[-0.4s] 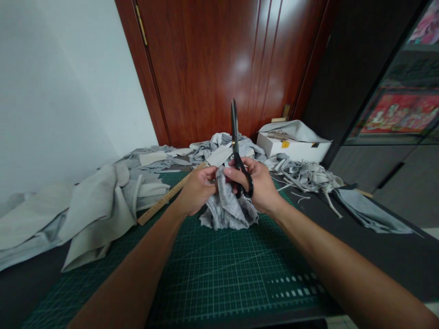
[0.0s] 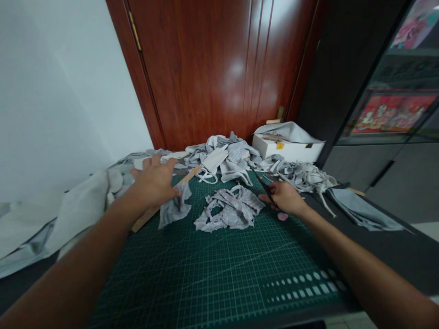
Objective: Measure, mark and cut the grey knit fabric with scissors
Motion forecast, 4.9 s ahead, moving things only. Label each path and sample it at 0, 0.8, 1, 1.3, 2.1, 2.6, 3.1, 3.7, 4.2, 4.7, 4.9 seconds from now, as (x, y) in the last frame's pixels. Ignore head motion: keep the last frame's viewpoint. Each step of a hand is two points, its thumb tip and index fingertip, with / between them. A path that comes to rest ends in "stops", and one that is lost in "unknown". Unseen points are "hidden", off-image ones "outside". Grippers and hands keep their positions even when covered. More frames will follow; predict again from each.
black tailor scissors: (266, 189) (262, 189) (262, 191) (262, 196) (278, 192) (280, 193) (281, 197) hidden hidden hidden hidden
ragged grey ribbed fabric scrap: (230, 209) (231, 193) (245, 167) (280, 170) (275, 168) stops
off-white fabric piece: (215, 160) (215, 160) (215, 160) (215, 160) (218, 156) (218, 155) (205, 141) (197, 185) (199, 187) (167, 134) (172, 158)
left hand: (184, 193)/(188, 166) (235, 197)/(241, 189) (256, 164)/(260, 156) (274, 180)/(281, 159) (220, 164)/(221, 163) (212, 158)/(213, 155) (191, 119)/(188, 119) (186, 146)/(194, 140) (184, 149)/(182, 149) (155, 108)/(148, 110) (186, 131)/(178, 123)
right hand: (256, 197)/(265, 197) (256, 204)/(265, 206) (257, 205)/(265, 205) (258, 206)/(265, 206) (276, 201)/(282, 188) (277, 203)/(282, 194) (277, 206)/(283, 203) (273, 205)/(275, 198) (279, 205)/(277, 199) stops

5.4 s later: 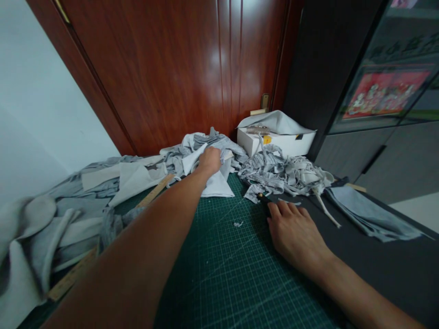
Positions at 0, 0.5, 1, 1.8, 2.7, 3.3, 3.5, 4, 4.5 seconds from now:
large grey ribbed fabric piece: (221, 146) (206, 124) (209, 268) (182, 282) (153, 273) (169, 301) (164, 276) (90, 218) (83, 234)
left hand: (220, 163)/(223, 159) (193, 96)/(184, 100) (192, 201)/(186, 195) (145, 256)/(153, 232) outside/(64, 309) (175, 314)/(186, 286) (151, 266)/(159, 267) (84, 209)/(74, 212) (76, 216)/(75, 214)
right hand: (271, 217)/(269, 213) (272, 216)/(272, 213) (236, 209)/(243, 209) (234, 180)/(237, 166) (252, 246)/(253, 236) (209, 320)/(196, 295) (219, 275)/(211, 254) (224, 176)/(228, 173) unknown

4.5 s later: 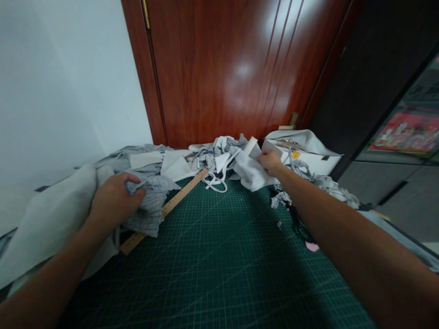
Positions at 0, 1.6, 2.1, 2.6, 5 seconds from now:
large grey ribbed fabric piece: (147, 201) (158, 200) stops
large grey knit fabric with white edges: hidden (256, 187) (256, 187) (256, 187) (268, 244)
small plain grey fabric piece: hidden (199, 205) (233, 139) (254, 166) hidden
left hand: (144, 185)/(139, 184) (202, 210)/(192, 174) (193, 218)/(193, 193) (195, 225)/(192, 212) (192, 158)/(192, 167)

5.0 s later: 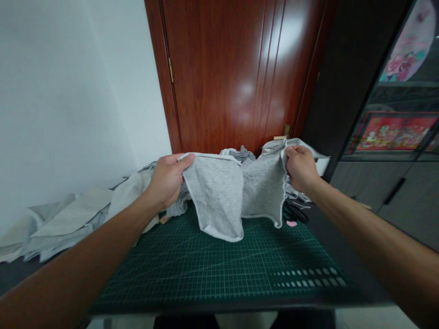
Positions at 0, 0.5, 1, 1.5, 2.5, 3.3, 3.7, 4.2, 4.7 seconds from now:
large grey knit fabric with white edges: (235, 192) (240, 192) (235, 254) (227, 260) (228, 256) (233, 250) (233, 250) (228, 252) (228, 253)
left hand: (201, 156)/(201, 161) (170, 153)/(174, 153) (175, 188)/(172, 194) (226, 235)/(231, 224) (203, 229)/(202, 211) (229, 236)/(229, 212) (222, 227)/(220, 205) (222, 227)/(220, 206) (219, 227)/(222, 210)

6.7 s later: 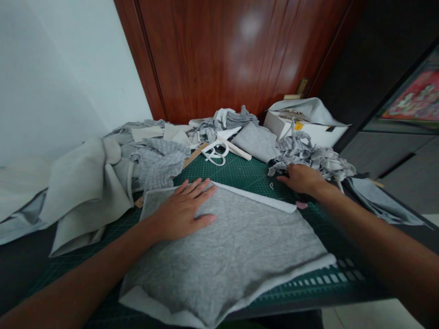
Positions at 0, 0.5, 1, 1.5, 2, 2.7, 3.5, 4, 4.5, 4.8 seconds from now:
black tailor scissors: (299, 189) (322, 187) (361, 184) (277, 212) (198, 231) (187, 229) stops
large grey knit fabric with white edges: (223, 249) (223, 249) (223, 249) (223, 249) (223, 249) (223, 249) (223, 248) (231, 237) (238, 228) (238, 228)
pink tailor's chalk: (302, 205) (302, 205) (302, 205) (302, 205) (302, 205) (300, 203) (263, 240) (261, 200) (263, 197) hidden
left hand: (213, 217)/(215, 189) (214, 217)/(215, 189) (213, 217)/(215, 189) (215, 218)/(214, 186) (198, 194)/(201, 181) (193, 227)/(217, 211) (237, 230)/(249, 207) (241, 209)/(245, 192) (249, 199)/(253, 183) (248, 194)/(251, 178)

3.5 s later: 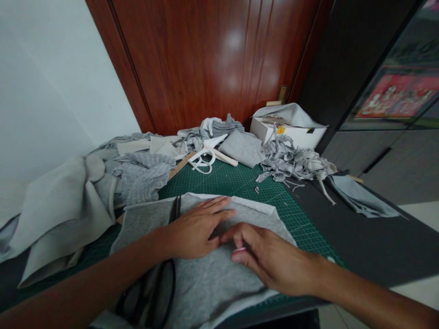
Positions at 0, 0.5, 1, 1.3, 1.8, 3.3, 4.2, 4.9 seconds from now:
large grey knit fabric with white edges: (208, 260) (213, 249) (218, 238) stops
pink tailor's chalk: (239, 249) (243, 207) (247, 204) hidden hidden hidden hidden hidden
wooden ruler: (165, 181) (165, 181) (165, 181) (165, 181) (173, 171) (269, 219) (276, 233) (273, 234)
left hand: (223, 240)/(235, 215) (227, 217)/(231, 200) (235, 207)/(239, 190) (235, 201)/(237, 185) (192, 168)/(188, 161) (280, 239)/(284, 239) (297, 287)/(292, 237) (276, 230)/(272, 220)
right hand: (234, 257)/(230, 251) (239, 211)/(235, 206) (243, 205)/(238, 198) (244, 204)/(240, 190) (244, 203)/(241, 189) (253, 197)/(250, 198) (258, 187)/(261, 190) (253, 204)/(259, 205)

